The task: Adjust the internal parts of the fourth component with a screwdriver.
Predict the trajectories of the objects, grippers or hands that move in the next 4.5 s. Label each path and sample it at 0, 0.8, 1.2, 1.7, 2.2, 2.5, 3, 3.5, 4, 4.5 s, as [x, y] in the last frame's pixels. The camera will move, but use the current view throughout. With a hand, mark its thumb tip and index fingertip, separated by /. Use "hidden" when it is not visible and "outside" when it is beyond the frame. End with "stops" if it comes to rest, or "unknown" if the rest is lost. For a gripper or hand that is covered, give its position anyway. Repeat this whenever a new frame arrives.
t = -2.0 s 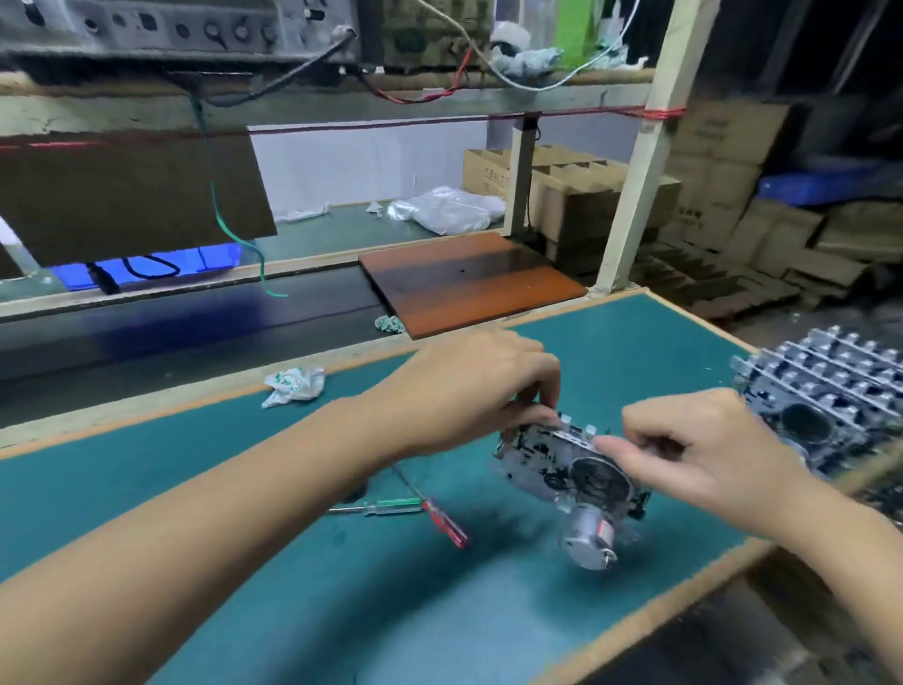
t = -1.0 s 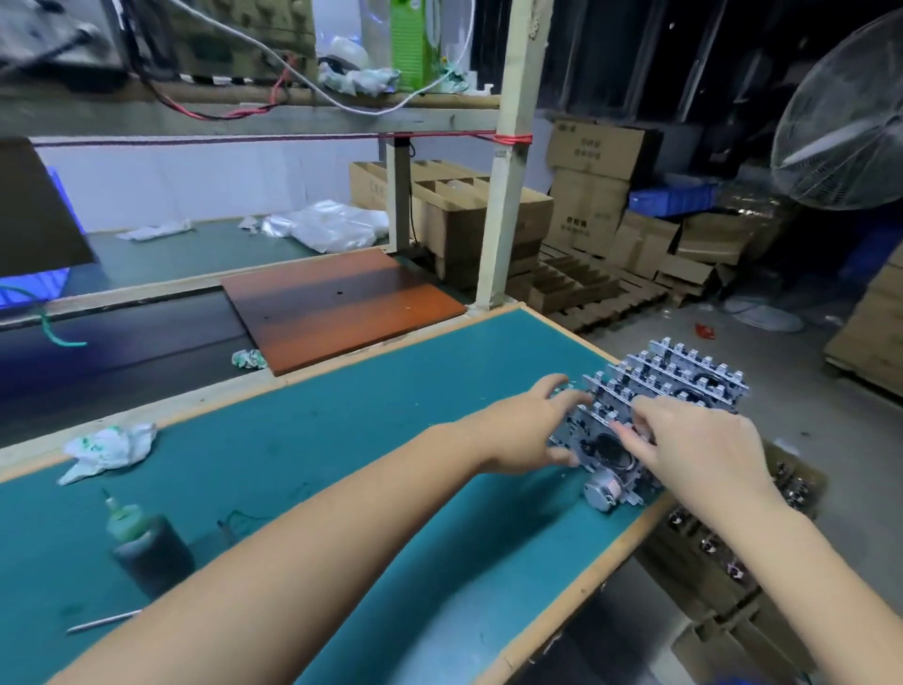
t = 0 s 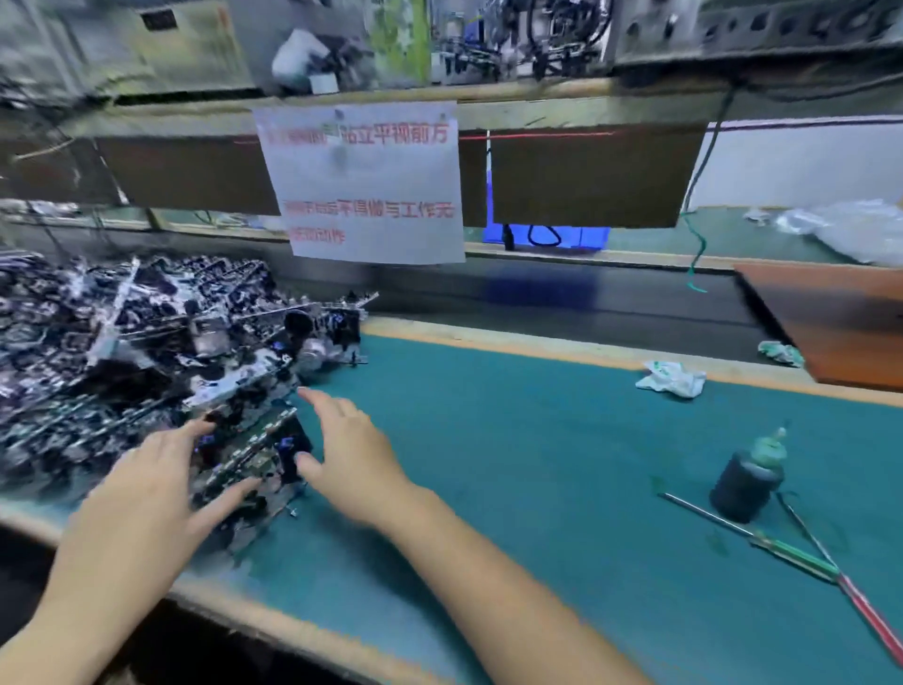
metal cassette mechanism with motor: [255, 466] [688, 531] [702, 586] [700, 586] [705, 585] [686, 592] [663, 528] [618, 512] [606, 519] [607, 523]
green-handled screwdriver: [762, 541] [762, 541] [762, 541] [762, 541] [762, 541] [762, 541] [762, 541] [741, 560] [740, 564] [738, 615]
left hand: [262, 495]/[213, 452] [661, 567]/[682, 540] outside/[677, 489] [667, 663]/[679, 487] outside/[685, 498] [679, 671]/[689, 493] [647, 448]/[760, 523] [618, 455]/[675, 490] [568, 438]/[656, 498] [580, 447]/[655, 510]
right hand: [302, 449]/[300, 389] [756, 518]/[773, 559] [793, 558]/[786, 595] [801, 571]/[796, 598] [747, 596]/[746, 499] outside/[681, 498] [727, 540]/[623, 558] [734, 588]/[763, 581] [690, 510]/[695, 553] [656, 544]/[681, 603]

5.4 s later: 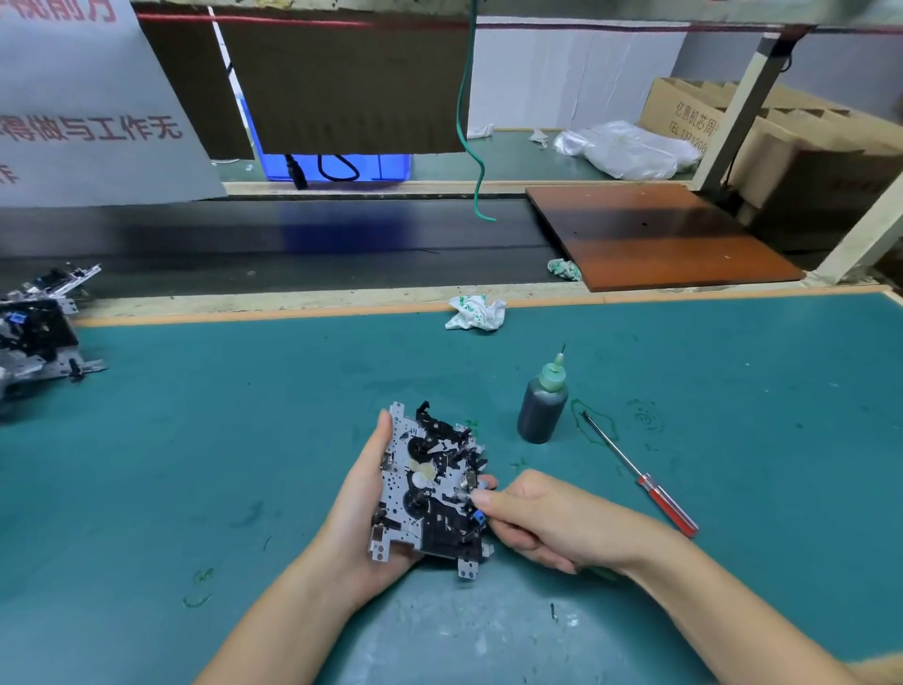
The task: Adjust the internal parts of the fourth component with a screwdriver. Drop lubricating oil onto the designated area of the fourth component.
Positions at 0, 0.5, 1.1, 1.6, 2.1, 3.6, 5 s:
metal cassette mechanism with motor: [430, 489] [433, 479] [438, 496] [434, 496] [434, 494] [436, 507] [435, 508]
green-handled screwdriver: [543, 537] [557, 525] [554, 568] [556, 575] [561, 572] [569, 514] [569, 514]
dark oil bottle with green nozzle: [543, 401] [543, 401] [543, 401] [543, 401] [543, 401] [608, 426] [572, 440]
left hand: [393, 412]/[471, 451] [365, 409]/[466, 455] [380, 422]/[477, 462] [388, 426]/[474, 460] [388, 423]/[475, 457] [402, 437]/[483, 461] [402, 436]/[481, 459]
right hand: [470, 486]/[534, 537] [512, 452]/[534, 516] [485, 487]/[527, 564] [472, 500]/[530, 574] [477, 496]/[536, 576] [616, 388]/[589, 413] [570, 415]/[556, 424]

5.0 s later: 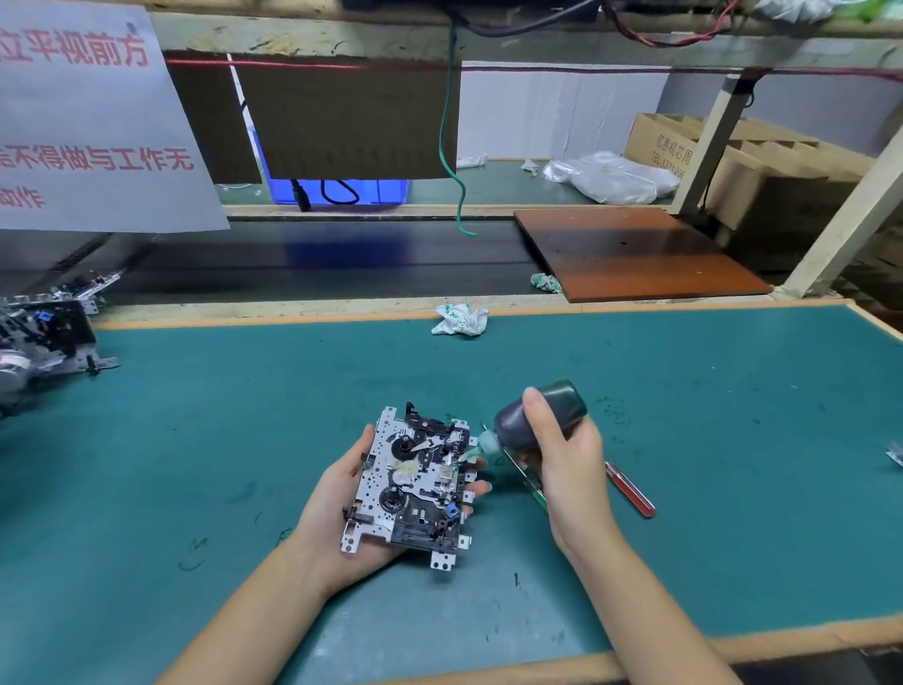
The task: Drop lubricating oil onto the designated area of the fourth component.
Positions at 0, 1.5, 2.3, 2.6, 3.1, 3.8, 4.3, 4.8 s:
metal cassette mechanism with motor: [412, 486] [446, 507] [451, 496] [452, 495] [454, 502] [458, 500] [451, 506] [448, 505]
left hand: [384, 420]/[456, 443] [445, 582]/[373, 563] [447, 552]/[366, 572] [443, 562]/[360, 562] [440, 565]/[361, 568] [429, 554]/[356, 572] [439, 549]/[354, 575] [449, 556]/[351, 574]
right hand: [529, 395]/[522, 408] [477, 552]/[527, 521] [481, 535]/[529, 521] [482, 532]/[531, 523] [492, 538]/[538, 524] [484, 561]/[539, 535] [483, 564]/[532, 545] [479, 559]/[532, 541]

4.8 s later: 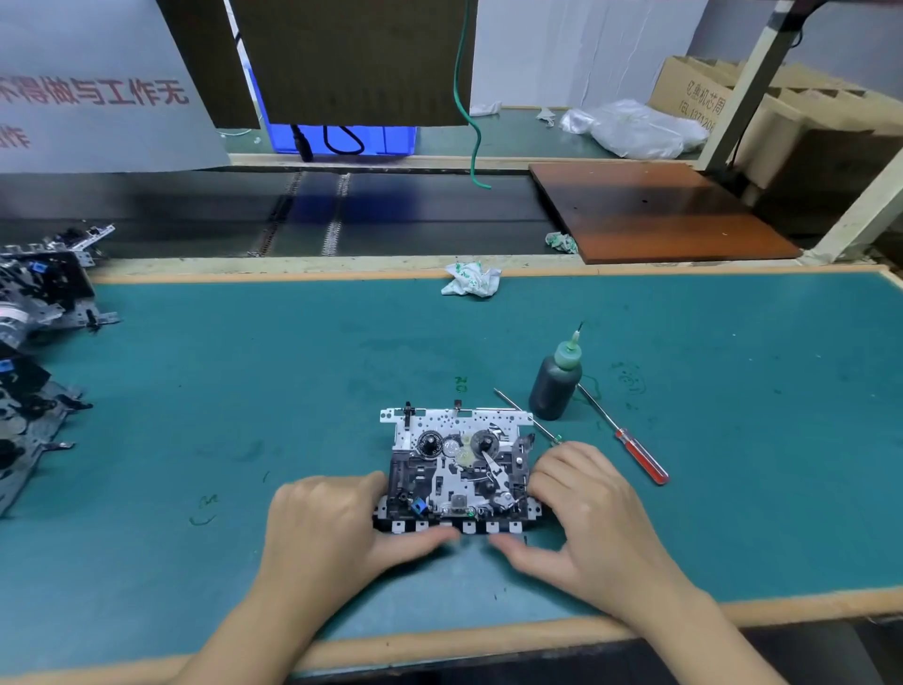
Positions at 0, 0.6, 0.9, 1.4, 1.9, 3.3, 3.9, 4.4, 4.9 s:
metal cassette mechanism with motor: [459, 469] [462, 477] [445, 473] [427, 463] [440, 461] [443, 463] stops
left hand: [460, 520]/[360, 533] [460, 561]/[380, 548] [373, 439]/[369, 516] [340, 411]/[314, 485] [447, 435]/[457, 421] [437, 430]/[457, 416] [441, 435]/[461, 428] stops
right hand: [489, 522]/[542, 505] [492, 517]/[545, 507] [518, 442]/[527, 514] [473, 446]/[530, 471] [490, 440]/[479, 404] [451, 476]/[455, 433] [485, 481]/[505, 464] [455, 475]/[458, 426] [462, 478]/[466, 426]

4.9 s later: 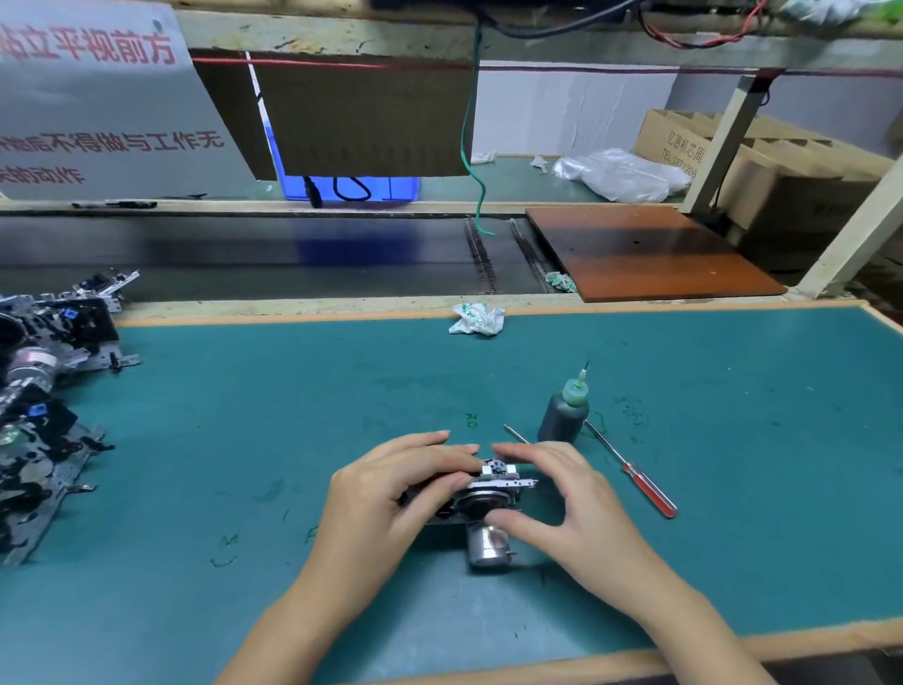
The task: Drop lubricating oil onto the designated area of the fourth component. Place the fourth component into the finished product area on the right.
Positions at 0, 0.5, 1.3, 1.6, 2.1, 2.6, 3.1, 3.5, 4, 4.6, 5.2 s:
metal cassette mechanism with motor: [467, 496] [466, 495] [805, 522] outside outside outside outside outside outside stops
metal cassette mechanism with motor: [34, 469] [34, 469] hidden hidden hidden hidden hidden hidden hidden outside [50, 474]
left hand: [461, 472]/[482, 462] [470, 473]/[482, 461] outside/[894, 480] outside outside outside outside outside [692, 424]/[708, 450] [28, 513]/[5, 491] [72, 464]/[52, 424]
right hand: [480, 514]/[482, 463] [484, 479]/[508, 458] outside outside outside outside outside outside [872, 425]/[871, 405] [121, 482]/[79, 454] [77, 424]/[63, 407]

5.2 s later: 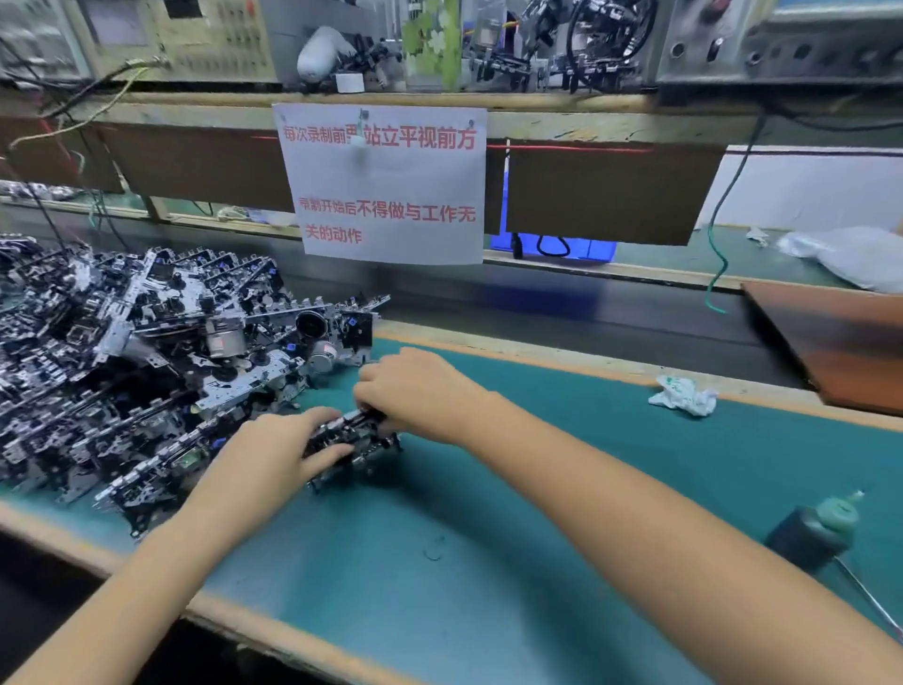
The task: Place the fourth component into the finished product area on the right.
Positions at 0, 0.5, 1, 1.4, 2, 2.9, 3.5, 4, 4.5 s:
metal cassette mechanism with motor: [348, 442] [681, 562] [721, 598] [720, 599] [725, 605] [708, 575] [642, 562] stops
green-handled screwdriver: [779, 583] [779, 583] [779, 583] [779, 583] [779, 583] [779, 583] [813, 624] [791, 645] [785, 672]
left hand: [352, 438]/[342, 403] [667, 596]/[667, 562] [692, 679]/[680, 512] outside/[670, 507] outside/[686, 523] [647, 473]/[737, 556] [579, 460]/[691, 542] [597, 473]/[686, 540] [602, 475]/[687, 544]
right hand: [361, 408]/[353, 393] [714, 579]/[726, 602] outside/[845, 539] outside/[894, 565] [891, 578]/[852, 568] [794, 627]/[643, 573] [786, 644]/[804, 619] [733, 580]/[747, 624] [693, 583]/[728, 656]

